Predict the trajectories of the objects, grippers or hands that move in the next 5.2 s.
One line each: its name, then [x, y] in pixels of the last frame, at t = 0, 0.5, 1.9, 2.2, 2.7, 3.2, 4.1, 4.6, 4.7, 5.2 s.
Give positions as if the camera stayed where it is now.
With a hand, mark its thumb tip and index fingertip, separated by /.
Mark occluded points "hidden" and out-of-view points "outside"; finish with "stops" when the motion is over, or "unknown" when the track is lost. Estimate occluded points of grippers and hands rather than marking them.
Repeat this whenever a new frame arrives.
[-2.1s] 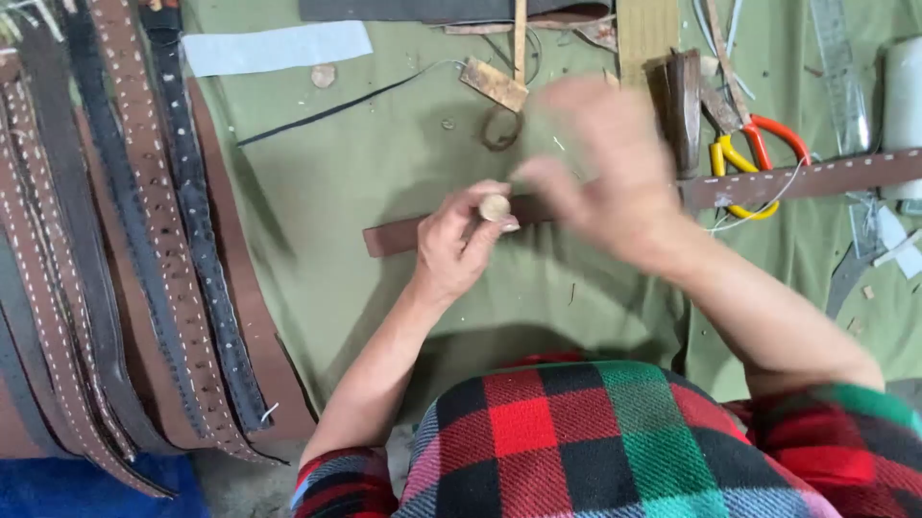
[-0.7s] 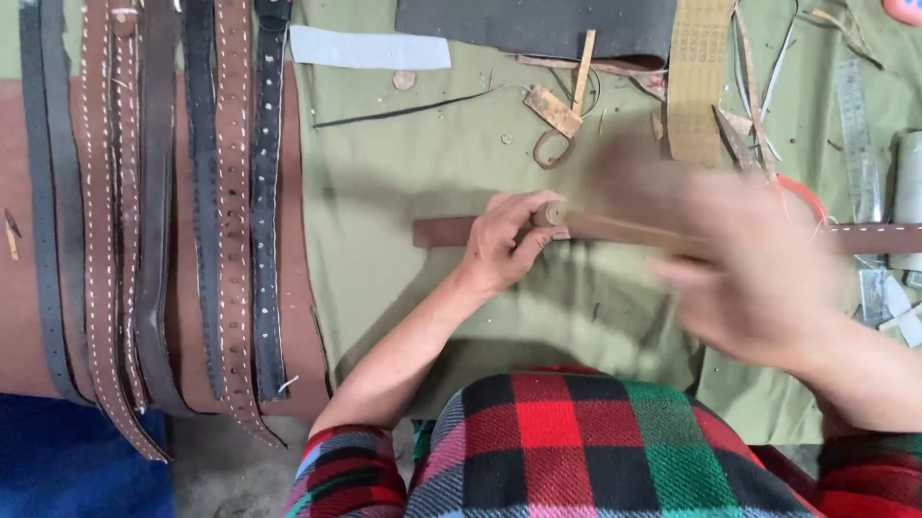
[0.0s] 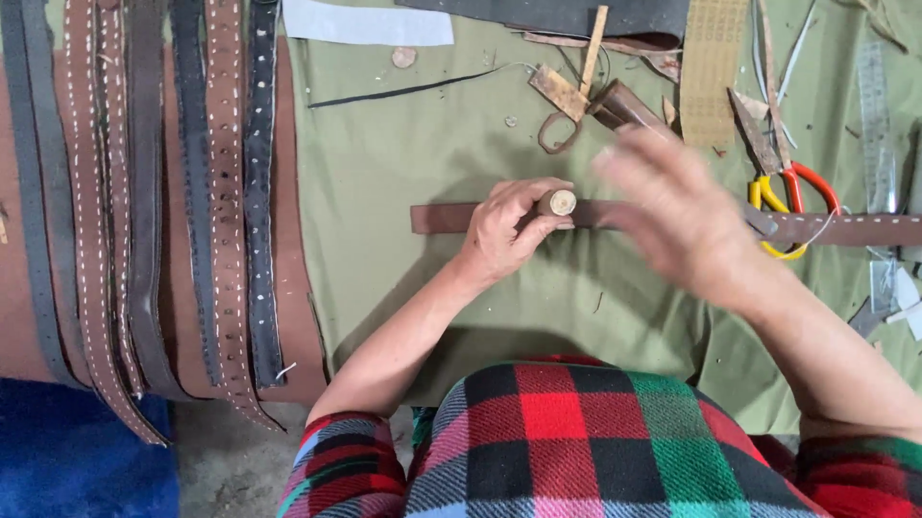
brown leather strap with partial white stitching: [749, 227] [739, 227] [738, 227] [730, 227] [720, 224] [686, 219] [676, 219] stops
awl with light wooden handle: [558, 204] [581, 204] [594, 207] [590, 209] [592, 213] [577, 237] [592, 244] [586, 246] [588, 242] [570, 253]
left hand: [568, 221]/[563, 190] [532, 215]/[533, 197] [532, 216]/[533, 201] [530, 216]/[533, 199] [531, 217]/[536, 202] [530, 214]/[535, 204] stops
right hand: [606, 219]/[606, 161] [610, 224]/[609, 188] [625, 198]/[636, 193] [615, 222]/[614, 214] [609, 221]/[613, 210] [569, 250]/[571, 223] [571, 268]/[574, 254] [572, 271]/[571, 259] [577, 276]/[578, 253] [582, 289]/[564, 286]

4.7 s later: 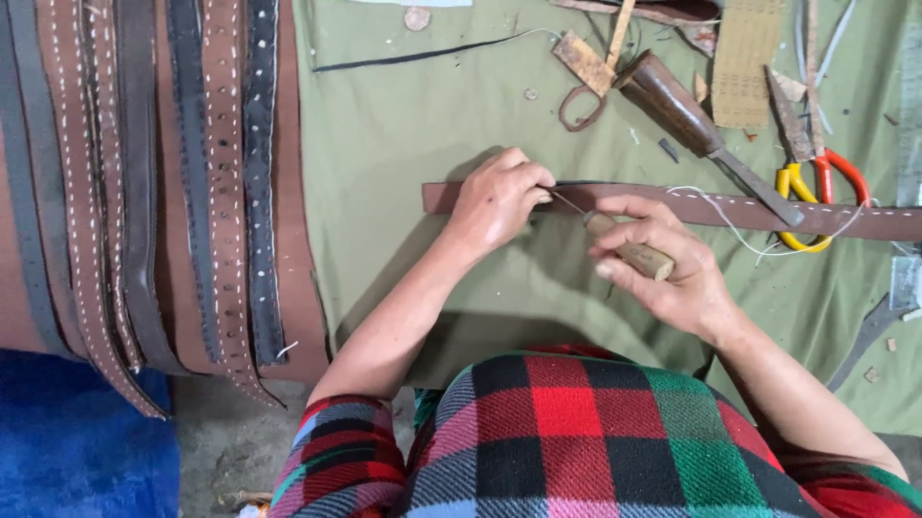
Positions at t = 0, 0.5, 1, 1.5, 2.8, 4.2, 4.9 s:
awl with light wooden handle: [608, 230] [588, 241] [591, 249] [603, 239] [598, 220] [581, 189] [577, 187]
large chisel with dark brown handle: [706, 140] [706, 140] [706, 140] [706, 140] [706, 140] [802, 167] [717, 121]
left hand: [546, 193]/[548, 188] [543, 192]/[548, 186] [542, 193]/[546, 187] [536, 195]/[540, 172] [561, 212]/[563, 158] [586, 207]/[590, 183] [586, 206]/[580, 180]
right hand: [594, 265]/[597, 242] [599, 279]/[580, 275] [591, 289]/[577, 285] [595, 261]/[589, 246] [580, 228]/[579, 208] [779, 253]/[831, 162] [672, 134]/[691, 75]

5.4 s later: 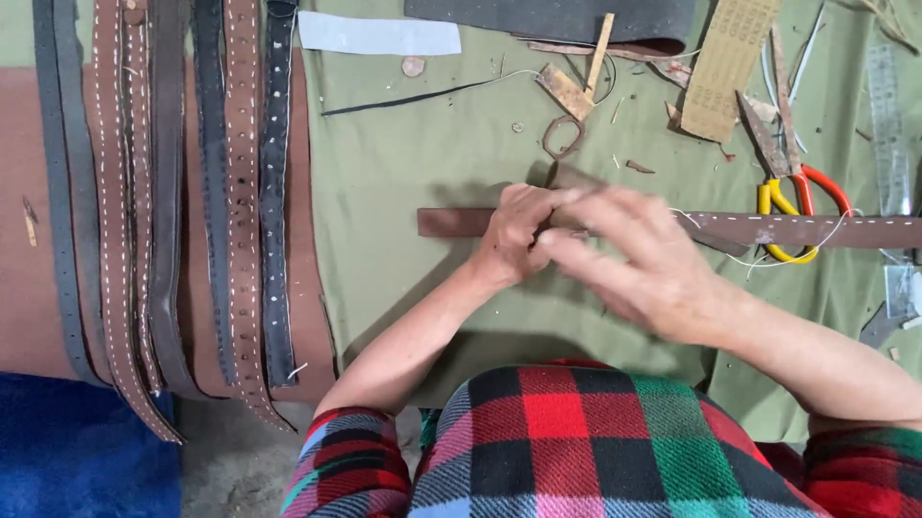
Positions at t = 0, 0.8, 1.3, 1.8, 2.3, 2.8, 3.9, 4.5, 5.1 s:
brown leather strap with partial white stitching: [699, 227] [702, 225] [704, 228] [704, 228] [705, 227] [707, 227] [660, 227] [695, 225] [657, 229]
awl with light wooden handle: [562, 219] [593, 255] [601, 251] [600, 249] [603, 255] [607, 243] [588, 255] [590, 267] [574, 282]
large chisel with dark brown handle: [648, 213] [648, 213] [648, 213] [648, 213] [648, 213] [648, 213] [648, 213] [648, 213] [660, 167]
left hand: [570, 231]/[581, 196] [548, 223]/[546, 216] [549, 224]/[550, 220] [549, 221]/[552, 215] [549, 220]/[551, 217] [542, 221]/[551, 204] [543, 227]/[547, 198] [542, 229]/[544, 205] [535, 222]/[531, 217]
right hand: [580, 272]/[549, 239] [597, 261]/[596, 275] [594, 269]/[601, 235] [600, 255]/[599, 236] [615, 250]/[604, 247] [609, 264]/[616, 231] [591, 260]/[588, 254] [584, 289]/[593, 258] [644, 172]/[630, 143]

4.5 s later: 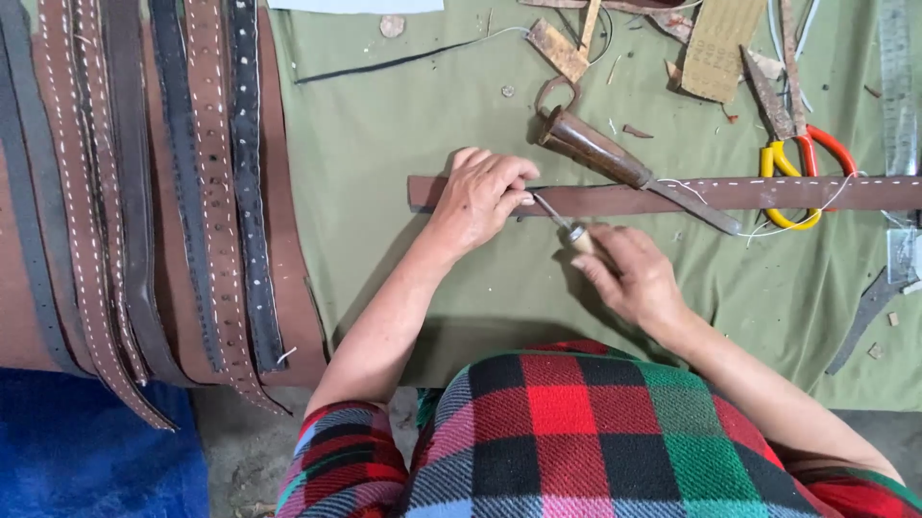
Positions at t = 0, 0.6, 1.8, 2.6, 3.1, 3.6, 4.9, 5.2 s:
brown leather strap with partial white stitching: [691, 193] [652, 198] [677, 202] [676, 205] [674, 204] [707, 209] [720, 192] [722, 182]
awl with light wooden handle: [582, 240] [566, 256] [586, 251] [581, 253] [578, 257] [570, 232] [602, 235] [606, 235]
large chisel with dark brown handle: [638, 174] [657, 131] [672, 106] stops
left hand: [531, 201]/[533, 176] [525, 194]/[520, 189] [533, 215]/[534, 191] [522, 204]/[527, 206] [529, 219]/[529, 208] [553, 213]/[566, 206] [579, 228]/[589, 232] [589, 227]/[604, 232]
right hand: [576, 263]/[585, 231] [639, 138]/[624, 107] [580, 265]/[584, 231] [579, 268]/[578, 235] [569, 269]/[573, 235] [554, 247]/[561, 213] [620, 189]/[602, 257] [628, 190]/[613, 259]

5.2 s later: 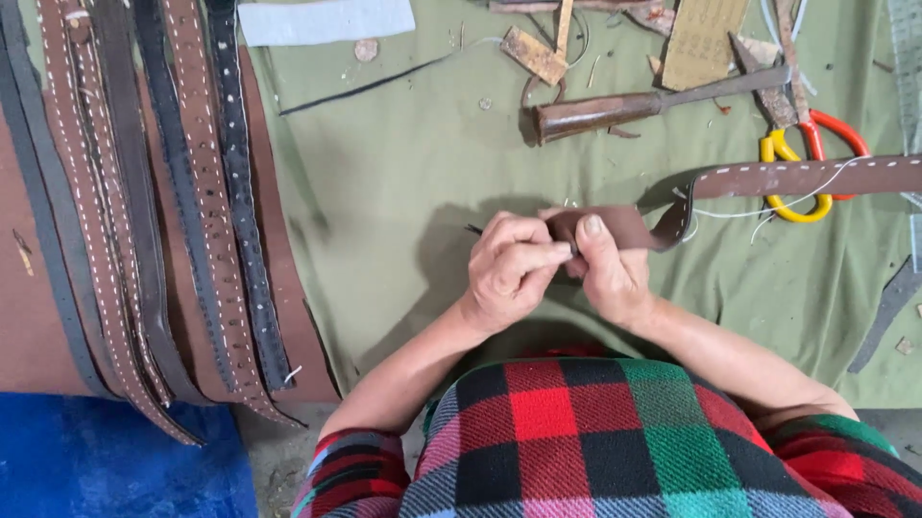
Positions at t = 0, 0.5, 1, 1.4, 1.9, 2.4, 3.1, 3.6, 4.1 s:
brown leather strap with partial white stitching: [687, 194] [675, 183] [674, 185] [661, 181] [678, 199] [685, 209] [684, 225] [674, 217] [685, 223]
awl with light wooden handle: [575, 253] [563, 233] [554, 224] [565, 248] [575, 234] [581, 260] [575, 288] [571, 267] [588, 241]
left hand: [559, 244]/[572, 250] [544, 219]/[561, 224] [537, 218]/[547, 224] [521, 193]/[523, 175] [524, 201]/[524, 189] [529, 210]/[533, 193] [530, 222]/[530, 215] [524, 215]/[521, 209] [524, 217]/[526, 210]
right hand: [588, 209]/[584, 277] [575, 182]/[568, 243] [561, 182]/[559, 241] [564, 207]/[515, 196] [556, 248]/[558, 217] [589, 259]/[564, 235] [582, 278]/[554, 286] [568, 267]/[565, 285] [592, 267]/[606, 241]

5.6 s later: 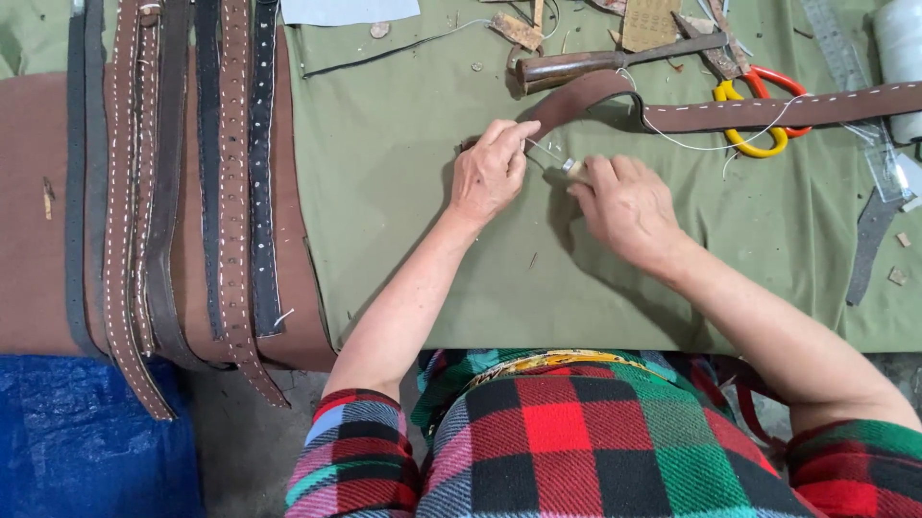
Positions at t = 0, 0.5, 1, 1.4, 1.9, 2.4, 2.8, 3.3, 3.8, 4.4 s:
brown leather strap with partial white stitching: [648, 118] [651, 118] [659, 126] [629, 131] [617, 133] [626, 132] [621, 135] [622, 137] [622, 137] [628, 130]
awl with light wooden handle: [573, 170] [568, 184] [639, 193] [633, 203] [623, 208] [615, 212] [605, 232] [599, 219] [592, 202] [585, 180]
left hand: [515, 150]/[536, 127] [518, 153]/[546, 131] [459, 166]/[471, 153] [431, 149]/[424, 127] [535, 139]/[509, 148] [533, 160]/[529, 138] [533, 157]/[536, 149] [543, 144]/[547, 140] [546, 146]/[551, 141] [565, 133]/[569, 135]
right hand: [575, 191]/[589, 167] [568, 181]/[562, 199] [618, 212]/[631, 188] [618, 217]/[630, 203] [628, 209]/[618, 195] [611, 220]/[612, 202] [604, 241]/[601, 220] [593, 232]/[596, 209] [586, 217]/[592, 191] [573, 197]/[581, 169]

